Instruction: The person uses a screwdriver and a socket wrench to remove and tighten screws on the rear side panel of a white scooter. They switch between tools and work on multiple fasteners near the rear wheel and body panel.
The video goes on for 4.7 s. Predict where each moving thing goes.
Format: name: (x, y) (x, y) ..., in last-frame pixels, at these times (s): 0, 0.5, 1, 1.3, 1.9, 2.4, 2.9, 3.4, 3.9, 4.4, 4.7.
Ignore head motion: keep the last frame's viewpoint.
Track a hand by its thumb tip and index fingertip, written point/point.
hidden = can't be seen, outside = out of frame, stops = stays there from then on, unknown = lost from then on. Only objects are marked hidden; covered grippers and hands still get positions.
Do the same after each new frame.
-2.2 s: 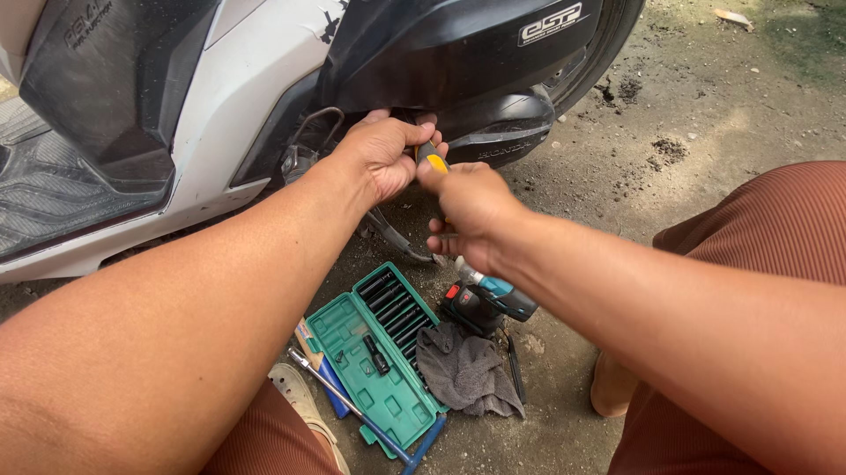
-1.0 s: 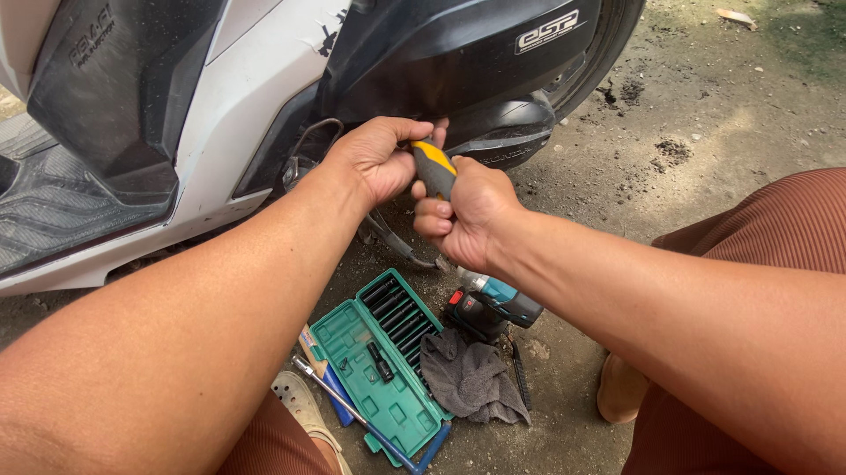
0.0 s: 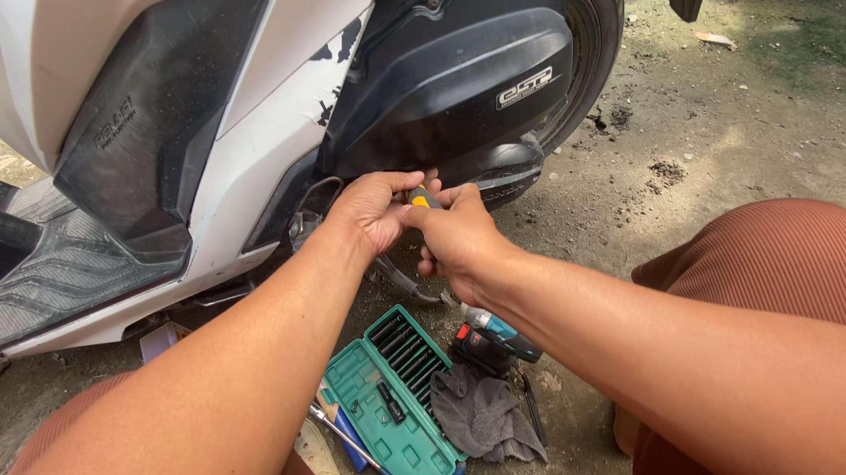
gray and yellow screwdriver handle: (423, 202) (430, 230) (428, 220) (430, 209) (421, 219) (424, 221) (437, 219) (432, 206) (435, 210) (437, 207) (426, 200)
left hand: (417, 172)/(424, 174) (415, 180)/(420, 176) (417, 178)/(398, 175) (421, 180)/(406, 173) (423, 181)/(410, 173) (416, 180)/(402, 166) (417, 171)/(409, 167) (416, 162)/(421, 168) (415, 163)/(417, 167) (419, 163)/(412, 159) (415, 169)/(400, 167)
right hand: (400, 208)/(431, 202) (435, 195)/(421, 226) (444, 193)/(420, 219) (410, 209)/(433, 213) (411, 214)/(422, 226) (419, 203)/(441, 220) (452, 189)/(427, 218) (425, 180)/(411, 200) (436, 175)/(418, 198) (436, 174)/(417, 196) (394, 194)/(426, 179)

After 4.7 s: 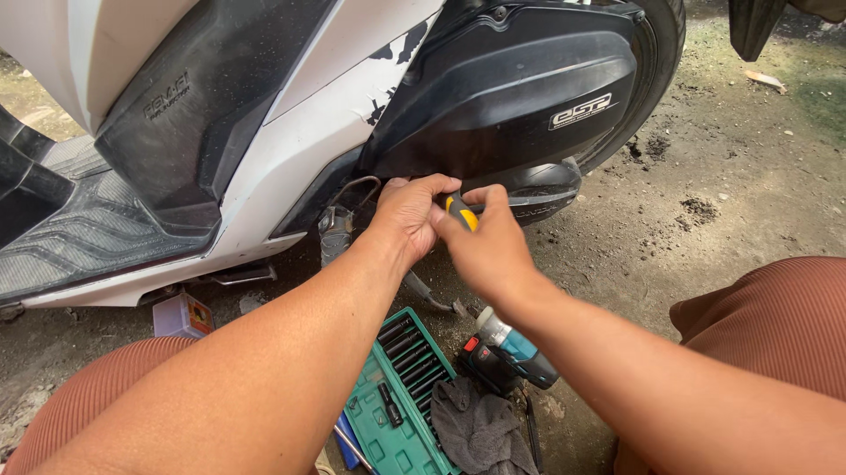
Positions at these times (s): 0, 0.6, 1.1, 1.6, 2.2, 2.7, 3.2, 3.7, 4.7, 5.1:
gray and yellow screwdriver handle: (461, 214) (457, 215) (459, 225) (464, 228) (462, 229) (469, 219) (468, 224) (456, 231) (452, 216) (470, 222)
left hand: (451, 178)/(436, 174) (452, 184)/(443, 174) (449, 176)/(438, 171) (453, 178)/(435, 174) (452, 173)/(444, 175) (451, 176)/(453, 177) (455, 173)/(450, 176) (450, 179)/(440, 178) (446, 180)/(431, 178) (455, 170)/(440, 175)
right hand: (430, 203)/(464, 192) (441, 209)/(465, 210) (469, 191)/(473, 215) (470, 192)/(450, 213) (464, 199)/(445, 214) (468, 188)/(448, 210) (471, 188)/(455, 207) (462, 202)/(458, 215) (428, 211)/(460, 205) (467, 193)/(447, 210)

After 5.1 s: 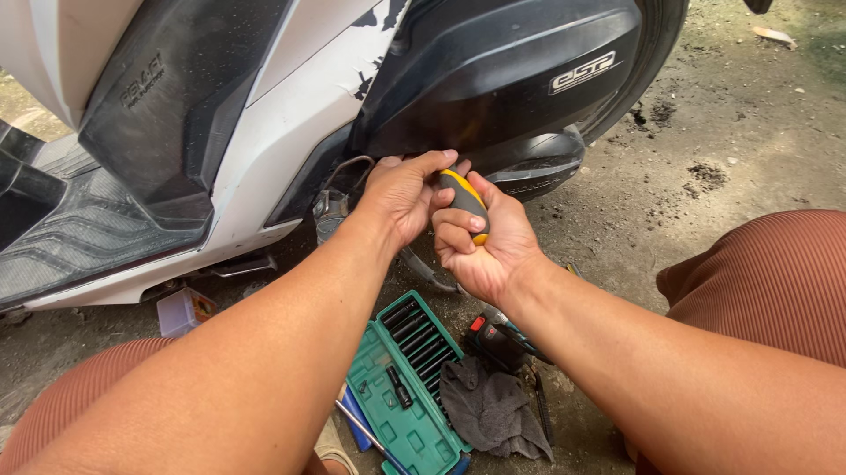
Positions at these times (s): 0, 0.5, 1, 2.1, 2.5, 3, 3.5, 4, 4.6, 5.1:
gray and yellow screwdriver handle: (464, 203) (449, 210) (445, 211) (447, 193) (435, 221) (448, 206) (452, 209) (483, 349) (518, 426) (501, 381)
silver screwdriver shaft: hidden hidden hidden hidden hidden hidden hidden (451, 293) (462, 416) hidden
left hand: (445, 151)/(430, 157) (443, 159)/(445, 157) (435, 160)/(423, 159) (436, 157)/(421, 154) (439, 165)/(419, 150) (440, 154)/(438, 151) (442, 155)/(447, 159) (425, 254)/(455, 238) (397, 286)/(405, 280) (371, 309)/(392, 300)
right hand: (459, 174)/(439, 192) (449, 174)/(440, 190) (441, 177)/(446, 192) (443, 167)/(439, 191) (442, 188)/(438, 217) (449, 172)/(443, 198) (451, 174)/(437, 197) (476, 380)/(477, 372) (518, 461)/(549, 469) (509, 419)/(508, 386)

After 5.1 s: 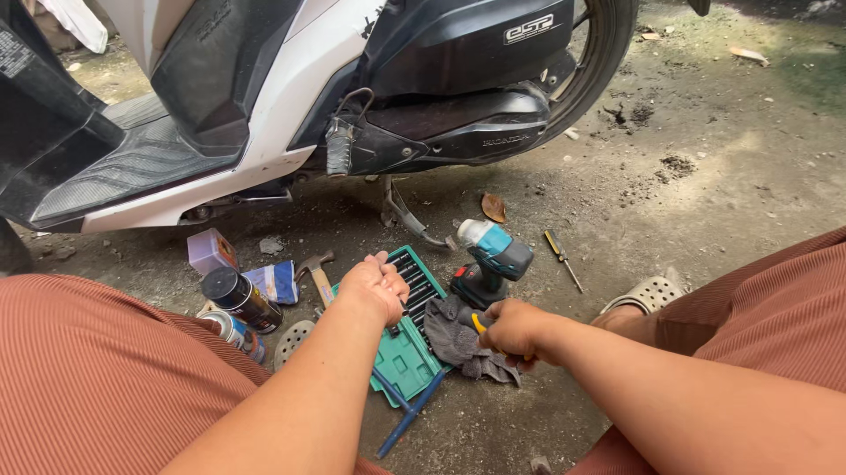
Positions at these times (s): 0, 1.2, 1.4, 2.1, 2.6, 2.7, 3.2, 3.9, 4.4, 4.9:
gray and yellow screwdriver handle: (476, 321) (440, 339) stops
silver screwdriver shaft: hidden (434, 273) (428, 272) (421, 257) (435, 233) (437, 233) (442, 222) (421, 179) (403, 152) (404, 157)
small dark screw: hidden hidden hidden hidden (404, 213) (403, 212) (417, 195) (397, 132) (381, 110) (379, 110)
left hand: (368, 257)/(386, 252) (355, 330)/(348, 333) (356, 337)/(348, 338) (405, 288)/(403, 291) (394, 208)/(405, 206) (396, 204)/(407, 202) (408, 186)/(419, 191) (389, 130)/(402, 143) (378, 111)/(380, 122) (375, 112)/(380, 121)
right hand: (480, 344)/(482, 324) (439, 280)/(444, 304) (435, 281)/(440, 305) (431, 265)/(429, 284) (447, 247)/(442, 264) (449, 249)/(446, 261) (450, 236)/(447, 217) (414, 171)/(407, 128) (399, 153)/(394, 110) (393, 150)/(387, 111)

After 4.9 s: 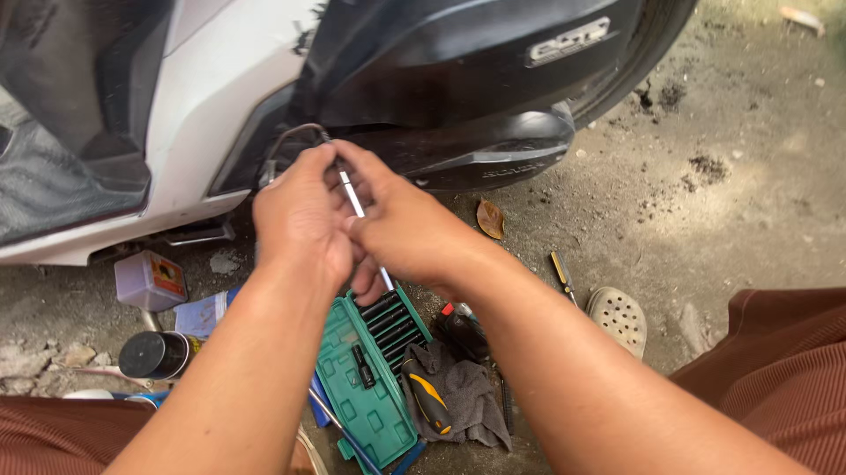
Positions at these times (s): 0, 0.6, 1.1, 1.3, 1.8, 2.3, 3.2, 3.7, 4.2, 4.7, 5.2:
silver screwdriver shaft: (362, 222) (346, 223) (349, 238) (340, 235) (327, 226) (331, 227) (400, 161) (369, 123) (334, 112) (314, 109) (321, 110)
small dark screw: (328, 141) (328, 142) (308, 143) (301, 152) (288, 156) (297, 151) (300, 140) (322, 120) hidden hidden hidden
left hand: (322, 146)/(332, 156) (327, 154)/(342, 145) (310, 153)/(328, 145) (303, 159)/(300, 143) (289, 168)/(295, 153) (304, 165)/(306, 150) (294, 144)/(308, 152) (299, 120)/(320, 131) (309, 165)/(274, 123) (317, 136)/(285, 104) (263, 139)/(298, 142)
right hand: (342, 220)/(338, 147) (333, 238)/(325, 154) (336, 246)/(309, 162) (324, 252)/(300, 166) (311, 236)/(296, 164) (312, 238)/(318, 155) (349, 168)/(342, 165) (334, 125)/(334, 115) (299, 112)/(292, 106) (290, 117)/(277, 123) (284, 121)/(284, 115)

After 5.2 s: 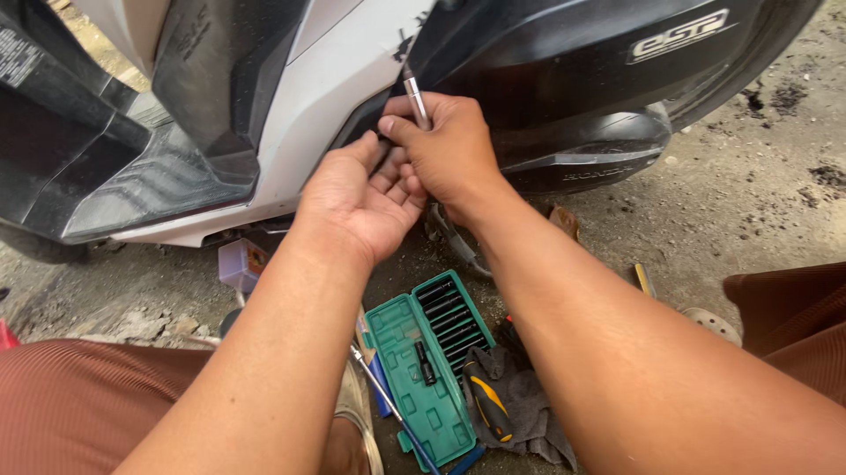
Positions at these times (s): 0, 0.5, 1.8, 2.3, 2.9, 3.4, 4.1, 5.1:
silver screwdriver shaft: (418, 106) (438, 118) (446, 190) (445, 178) (473, 114) (491, 112) (498, 109) (488, 120)
small dark screw: hidden (392, 131) (384, 124) (386, 126) (419, 123) (452, 120) (461, 105) (452, 116)
left hand: (362, 135)/(393, 138) (361, 87)/(373, 110) (380, 104)/(385, 112) (377, 112)/(384, 113) (426, 107)/(426, 110) (418, 1)/(390, 65) (364, 0)/(358, 89) (377, 42)/(381, 88)
right hand: (384, 118)/(383, 112) (406, 116)/(406, 103) (444, 198)/(410, 185) (445, 180)/(429, 173) (441, 128)/(437, 125) (458, 131)/(454, 129) (472, 116)/(460, 118) (462, 121)/(455, 123)

